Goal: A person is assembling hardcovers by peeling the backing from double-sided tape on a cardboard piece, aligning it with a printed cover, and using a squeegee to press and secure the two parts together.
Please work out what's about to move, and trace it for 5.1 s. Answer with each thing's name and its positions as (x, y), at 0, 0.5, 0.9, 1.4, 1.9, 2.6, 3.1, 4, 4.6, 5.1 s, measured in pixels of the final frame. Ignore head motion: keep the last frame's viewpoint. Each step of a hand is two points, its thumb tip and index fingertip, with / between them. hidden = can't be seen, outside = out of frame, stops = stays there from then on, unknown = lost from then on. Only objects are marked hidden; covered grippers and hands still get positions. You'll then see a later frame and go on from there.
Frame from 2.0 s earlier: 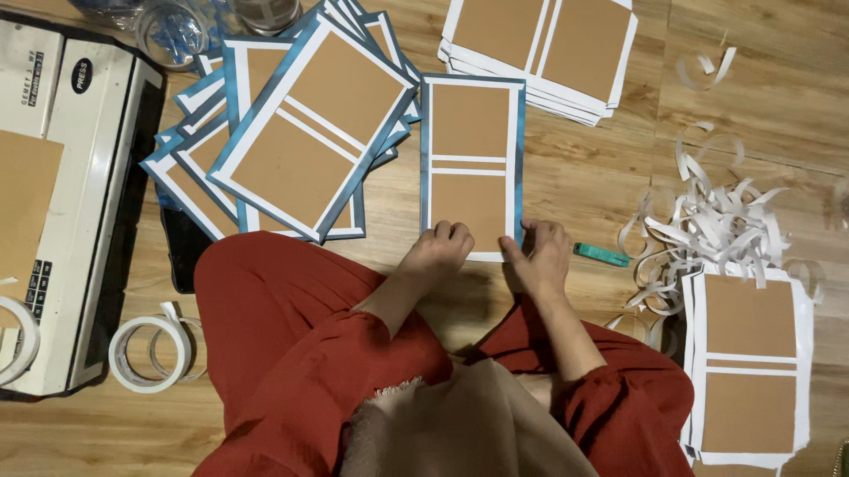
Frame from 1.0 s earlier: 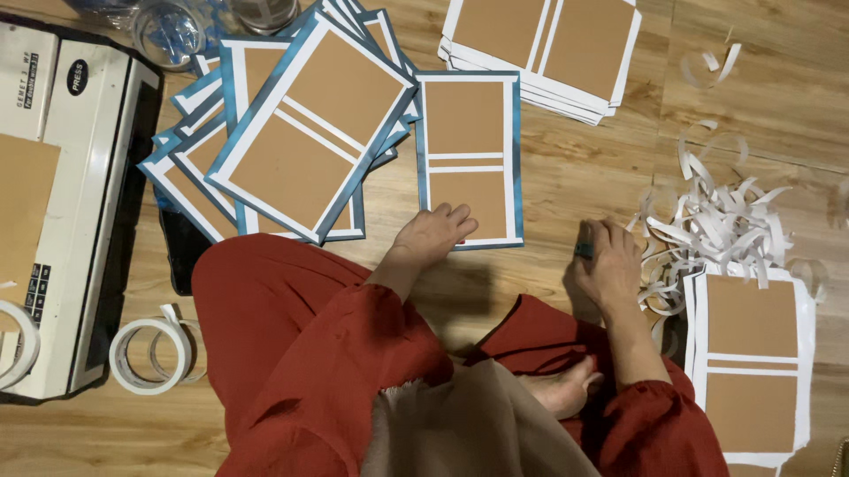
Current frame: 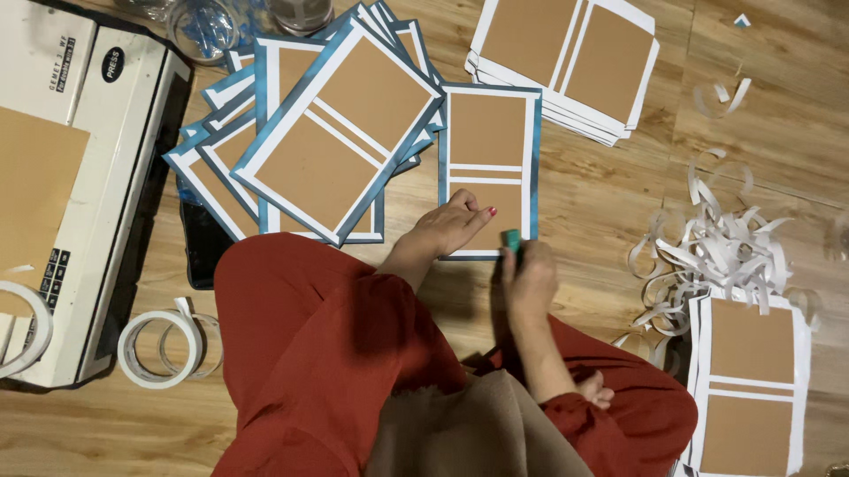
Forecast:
cardboard hardcover with blue edges: (487, 174) (491, 174) (490, 170) (487, 178) (495, 91) (345, 92) (342, 102) stops
cardboard hardcover with white flaps: (569, 46) (569, 46) (569, 46) (569, 46) (569, 46) (581, 22) (536, 177) (523, 207) stops
small green squeegee tool: (512, 242) (526, 246) (537, 248) (629, 265) stops
left hand: (491, 207)/(485, 226) (503, 199)/(477, 233) (503, 200)/(481, 227) (460, 207)/(433, 196) (428, 116)/(431, 85) (360, 135)/(358, 110) (427, 196)/(444, 173) (435, 231)/(459, 204) (434, 227)/(458, 205) (427, 226)/(461, 202)
right hand: (507, 250)/(521, 253) (413, 280)/(425, 277) (531, 258)/(545, 255) (516, 252)/(532, 237) (562, 204)/(558, 202) (555, 102)/(560, 101) (525, 253)/(527, 243) (441, 258)/(443, 257) (442, 250)/(444, 245) (786, 304)/(784, 296)

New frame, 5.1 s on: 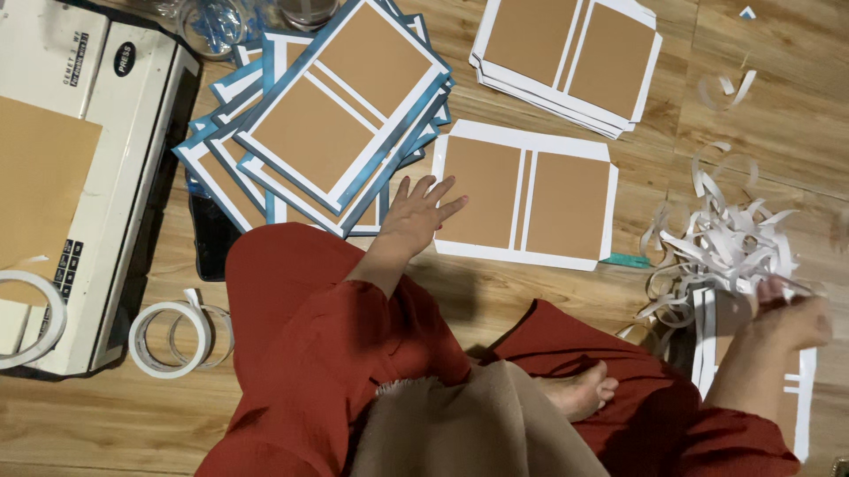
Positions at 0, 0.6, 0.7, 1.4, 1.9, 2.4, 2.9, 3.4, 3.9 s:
cardboard hardcover with white flaps: (523, 200) (521, 198) (522, 200) (555, 187) (554, 163) (554, 182) (560, 188) (553, 184) (562, 193)
small green squeegee tool: (626, 261) (626, 261) (626, 261) (626, 261) (626, 261) (626, 261) (626, 261) (626, 261) (623, 279)
left hand: (430, 223)/(464, 199) (477, 267)/(486, 213) (482, 238)/(488, 216) (486, 244)/(487, 218) (485, 212)/(489, 215) (501, 283)/(513, 230) (485, 297)/(501, 231) (457, 219)/(452, 181) (451, 224)/(479, 200)
right hand: (789, 297)/(788, 289) (598, 232)/(597, 233) (597, 235)/(594, 237) (516, 273)/(524, 243) (510, 251)/(524, 232) (512, 246)/(518, 215) (487, 282)/(521, 235) (537, 252)/(572, 222) (628, 282)/(626, 281)

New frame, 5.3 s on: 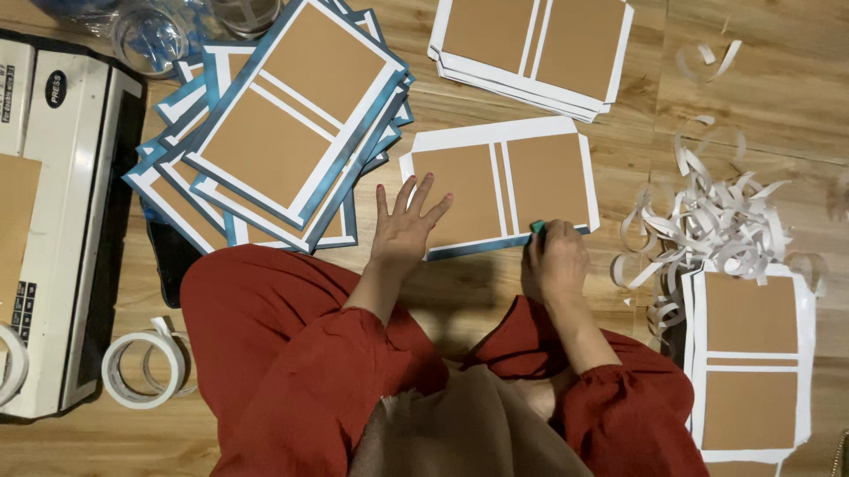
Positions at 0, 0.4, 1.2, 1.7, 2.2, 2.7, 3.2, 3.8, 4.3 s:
cardboard hardcover with white flaps: (503, 188) (502, 187) (482, 233) (434, 261) (466, 237) (494, 177) stops
small green squeegee tool: (539, 229) (614, 232) (629, 261) stops
left hand: (432, 226)/(450, 201) (427, 226)/(449, 199) (470, 349)/(482, 325) (458, 314)/(464, 299) (470, 314)/(485, 278) (411, 207)/(432, 179) (405, 205)/(432, 183) (408, 207)/(432, 184) (413, 206)/(435, 183)
right hand: (531, 243)/(541, 240) (603, 236)/(617, 236) (534, 232)/(551, 240) (473, 239)/(501, 229) (511, 217)/(517, 200) (434, 217)/(433, 214) (415, 233)/(420, 229) (416, 237)/(420, 228) (439, 228)/(442, 222)

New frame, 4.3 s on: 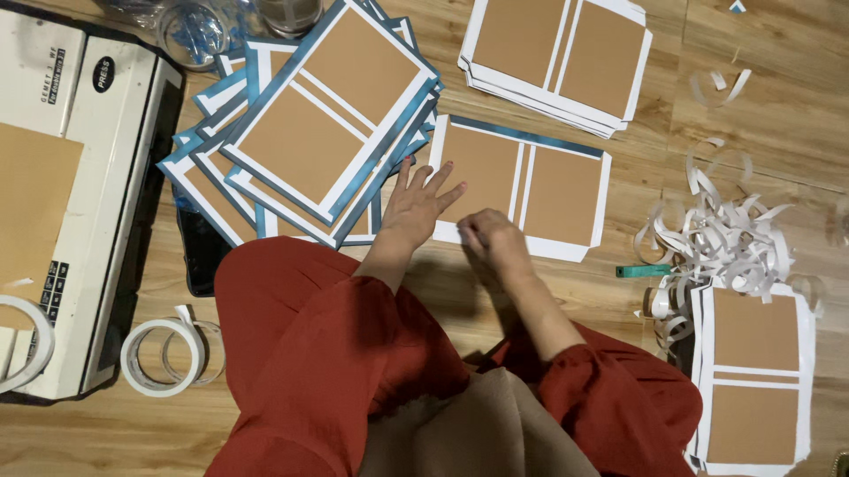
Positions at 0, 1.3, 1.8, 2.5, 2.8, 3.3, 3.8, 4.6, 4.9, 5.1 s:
white tape backing strip: (511, 242) (514, 237) (513, 240) (511, 242) (511, 243) (646, 231) hidden hidden hidden hidden
left hand: (440, 207)/(462, 186) (442, 209)/(462, 186) (437, 217)/(463, 186) (439, 209)/(461, 188) (440, 211)/(461, 189) (432, 210)/(464, 186) (468, 230)/(462, 190) (463, 281)/(462, 197) (473, 279)/(468, 203) (491, 228)/(493, 215)
right hand: (465, 230)/(467, 224) (568, 228)/(570, 226) (437, 247)/(431, 239) (452, 238)/(454, 233) (453, 247)/(457, 236) (725, 222)/(720, 232) (633, 238)/(625, 242) (579, 245)/(583, 255) (579, 234)/(573, 246) (576, 240)/(579, 258)

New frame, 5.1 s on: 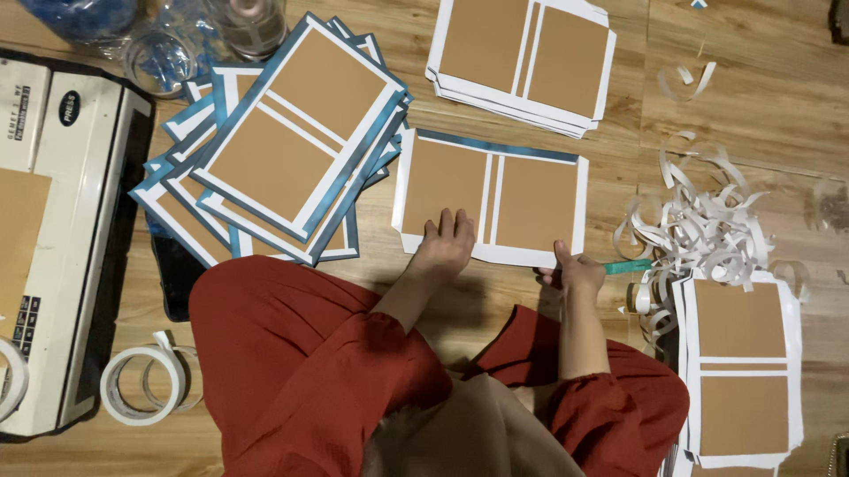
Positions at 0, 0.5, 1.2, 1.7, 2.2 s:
left hand: (469, 233)/(471, 220) (470, 225)/(465, 219) (483, 280)/(497, 227) (464, 255)/(463, 196) (428, 215)/(420, 178)
right hand: (557, 239)/(562, 258) (497, 252)/(508, 226) (504, 230)/(517, 220) (497, 253)/(527, 214) (616, 264)/(617, 239)

